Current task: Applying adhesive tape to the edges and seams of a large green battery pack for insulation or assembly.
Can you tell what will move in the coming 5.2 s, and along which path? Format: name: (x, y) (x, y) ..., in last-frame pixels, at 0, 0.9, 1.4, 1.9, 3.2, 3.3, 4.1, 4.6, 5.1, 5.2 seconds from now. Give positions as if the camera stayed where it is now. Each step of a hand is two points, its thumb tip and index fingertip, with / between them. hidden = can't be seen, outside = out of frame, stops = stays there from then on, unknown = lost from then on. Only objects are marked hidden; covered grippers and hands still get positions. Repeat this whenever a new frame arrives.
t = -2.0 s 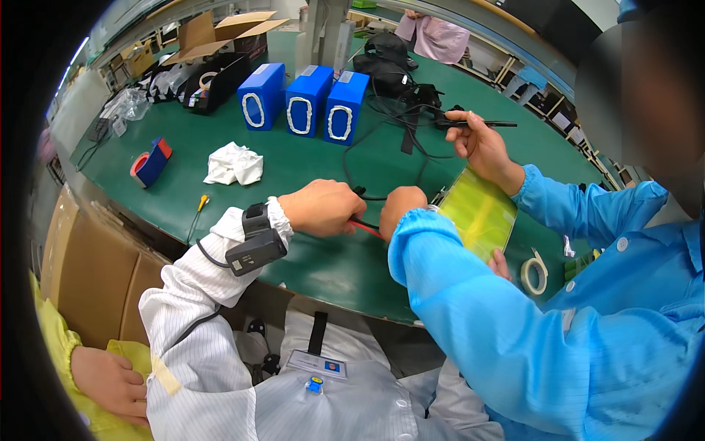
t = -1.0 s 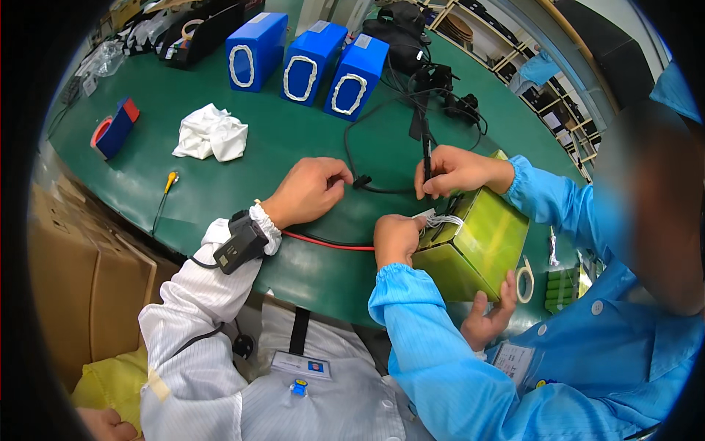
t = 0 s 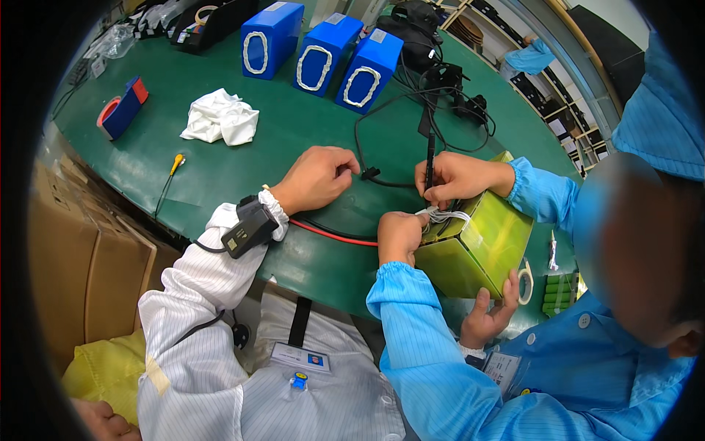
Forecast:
large green battery pack: (477, 237) (482, 238) (481, 239) (470, 231) (504, 226) (501, 225) stops
left hand: (346, 172)/(351, 168) (349, 172)/(354, 171) (351, 173)/(355, 170) (344, 171)/(349, 169) (436, 241)/(467, 230) (436, 243)/(459, 228) (426, 258)/(450, 227) (428, 261)/(450, 235) (428, 266)/(452, 261) (432, 270)/(457, 272)
right hand: (488, 283)/(504, 282) (432, 247)/(444, 240) (395, 228)/(395, 221) (483, 241)/(488, 227) (460, 278)/(489, 269) (458, 278)/(486, 270) (453, 276)/(479, 265) (456, 276)/(481, 267) (464, 288)/(492, 278) (467, 287)/(498, 278)

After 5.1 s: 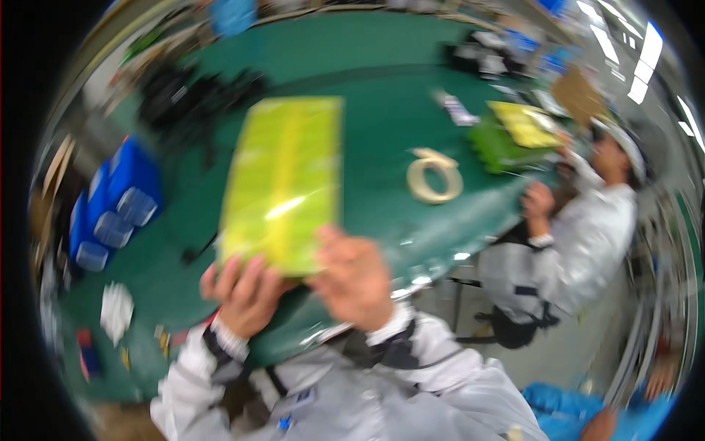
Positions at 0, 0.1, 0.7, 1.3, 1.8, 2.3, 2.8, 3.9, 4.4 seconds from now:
large green battery pack: (283, 185) (274, 192) (266, 185) (279, 192) (273, 195) (266, 200) stops
strip of clear filament tape: (427, 275) (427, 275) (427, 275) (427, 275) (427, 275) (427, 275) (431, 276) (445, 268) (449, 258)
left hand: (274, 286)/(270, 273) (274, 289)/(283, 278) (258, 283)/(246, 273) (269, 285)/(254, 261) (258, 282)/(247, 268) (272, 285)/(262, 276) (272, 284)/(261, 276) (274, 286)/(266, 276) (275, 285)/(274, 276)
right hand: (309, 281)/(311, 254) (310, 277)/(310, 251) (289, 285)/(292, 255) (693, 278)/(691, 280) (491, 274)/(501, 249) (452, 298)/(446, 300) (443, 297)/(438, 297) (477, 266)/(487, 278) (479, 250)/(487, 256)

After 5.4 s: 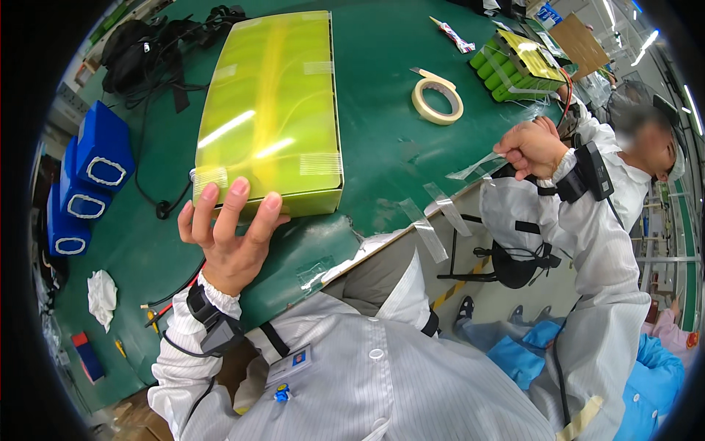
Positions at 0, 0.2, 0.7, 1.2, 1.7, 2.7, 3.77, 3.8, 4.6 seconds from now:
strip of clear filament tape: (474, 166) (474, 164) (435, 171) (375, 183) (296, 202) (278, 194) stops
right hand: (497, 146)/(512, 150) (497, 143)/(511, 147) (511, 132)/(519, 140) (418, 235)/(425, 210) (330, 212)/(340, 197) (307, 200)/(326, 193) (305, 190)/(327, 192) (305, 190)/(326, 192) (297, 192)/(330, 192)

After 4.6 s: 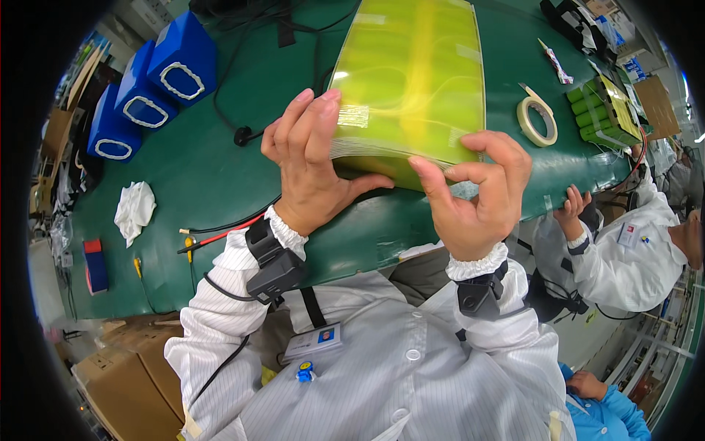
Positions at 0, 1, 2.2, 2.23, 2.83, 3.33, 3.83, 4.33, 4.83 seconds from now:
large green battery pack: (410, 88) (413, 84) (407, 78) (407, 78) (406, 73) (408, 66) (408, 79) stops
right hand: (416, 162)/(454, 173) (417, 167)/(475, 171) (410, 161)/(468, 135) (409, 161)/(468, 134) (386, 153)/(430, 115) (365, 152)/(417, 124) (429, 185)/(459, 135) (437, 179)/(467, 134) (441, 179)/(472, 133)

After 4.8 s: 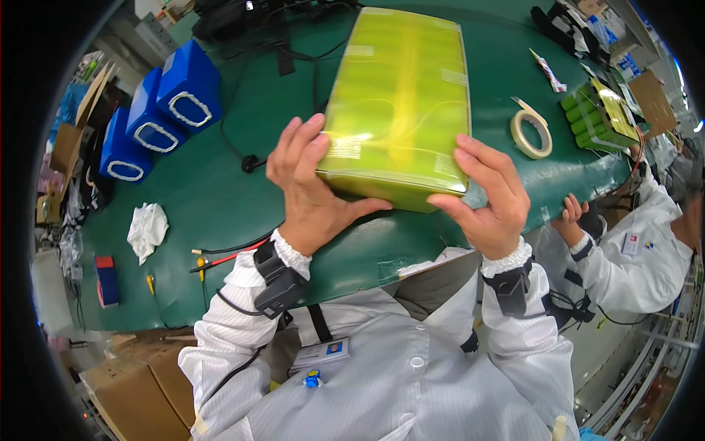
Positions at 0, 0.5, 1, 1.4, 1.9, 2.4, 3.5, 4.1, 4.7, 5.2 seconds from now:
strip of clear filament tape: (389, 182) (389, 182) (385, 182) (380, 180) (367, 177) hidden (380, 176) (393, 182) stops
left hand: (384, 201)/(328, 136) (387, 200)/(332, 136) (390, 198)/(331, 136) (392, 195)/(332, 136) (390, 192)/(331, 136) (378, 178)/(334, 135) (388, 198)/(330, 137) (381, 200)/(326, 134) (390, 200)/(331, 138) (382, 184)/(334, 138)
right hand: (432, 198)/(458, 153) (415, 190)/(440, 145) (413, 198)/(403, 188) (411, 202)/(395, 185) (397, 203)/(381, 177) (364, 195)/(350, 170) (416, 194)/(405, 175) (463, 200)/(465, 189) (434, 195)/(427, 185) (358, 199)/(359, 187)

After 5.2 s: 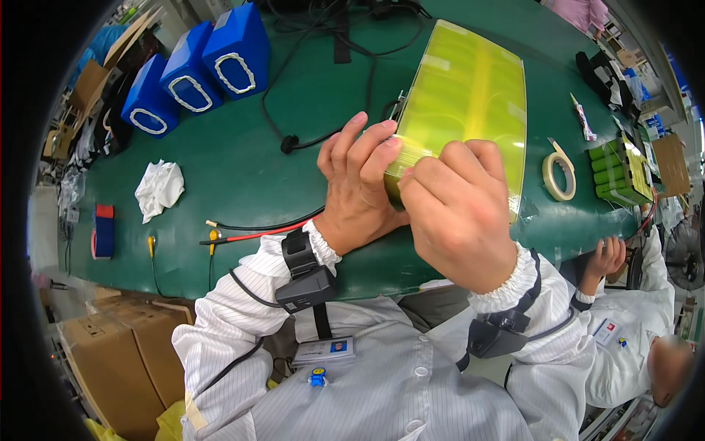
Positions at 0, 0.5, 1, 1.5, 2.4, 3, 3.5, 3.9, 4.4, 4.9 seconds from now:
large green battery pack: (463, 117) (463, 118) (463, 125) (456, 125) (437, 113) (454, 124) (455, 135) (455, 136) (461, 139) (462, 139)
strip of clear filament tape: (441, 195) (439, 195) (438, 195) (428, 192) (397, 176) (444, 187) (478, 184) (486, 182) (502, 182) (500, 189)
left hand: (423, 195)/(399, 141) (405, 180)/(385, 136) (419, 213)/(391, 139) (415, 212)/(386, 133) (391, 196)/(356, 154) (402, 202)/(366, 137) (400, 192)/(391, 169) (403, 185)/(388, 179) (402, 199)/(389, 194) (398, 199)/(388, 191)
right hand: (412, 207)/(417, 196) (424, 208)/(425, 194) (485, 221)/(488, 213) (508, 248)/(528, 226) (436, 227)/(475, 200) (477, 222)/(479, 215) (497, 222)/(497, 222) (501, 221)/(501, 222) (511, 224)/(510, 226) (508, 230)/(506, 231)

